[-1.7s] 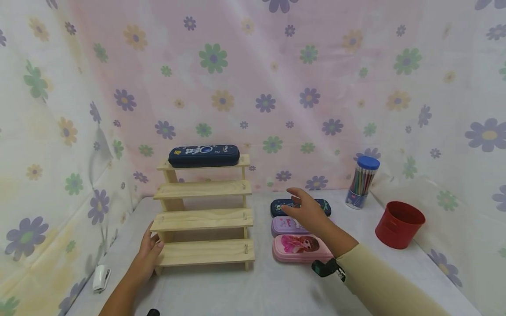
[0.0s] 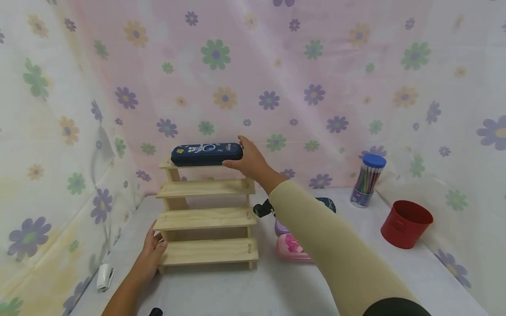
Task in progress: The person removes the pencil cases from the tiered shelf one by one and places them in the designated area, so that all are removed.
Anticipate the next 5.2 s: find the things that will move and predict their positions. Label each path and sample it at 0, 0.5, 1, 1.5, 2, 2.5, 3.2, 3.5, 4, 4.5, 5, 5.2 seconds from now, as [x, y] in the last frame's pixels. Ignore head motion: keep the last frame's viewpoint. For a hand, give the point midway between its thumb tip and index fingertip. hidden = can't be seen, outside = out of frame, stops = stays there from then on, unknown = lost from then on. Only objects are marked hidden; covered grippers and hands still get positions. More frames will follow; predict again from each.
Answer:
navy astronaut pencil case: [207, 154] [207, 154] [207, 155] [212, 158] [220, 166] [235, 182] [261, 207] [272, 216] [292, 231] [307, 249] [320, 266] [325, 273]
right hand: [234, 148] [234, 150] [234, 151] [240, 156] [250, 166] [267, 186] [293, 209] [304, 217] [323, 233] [338, 250] [353, 264] [358, 269]

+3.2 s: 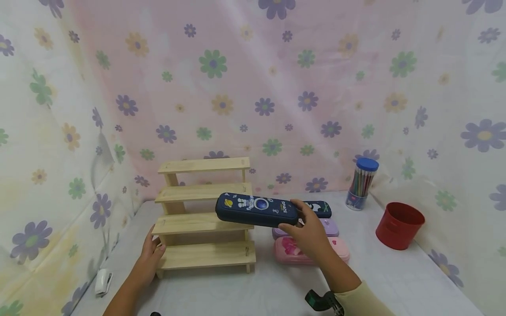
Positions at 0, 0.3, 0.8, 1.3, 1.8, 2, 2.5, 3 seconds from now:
navy astronaut pencil case: [258, 210] [268, 218] [288, 233] [303, 251] [316, 267] [321, 274] stops
right hand: [289, 211] [299, 219] [318, 235] [334, 251] [348, 265] [353, 270] stops

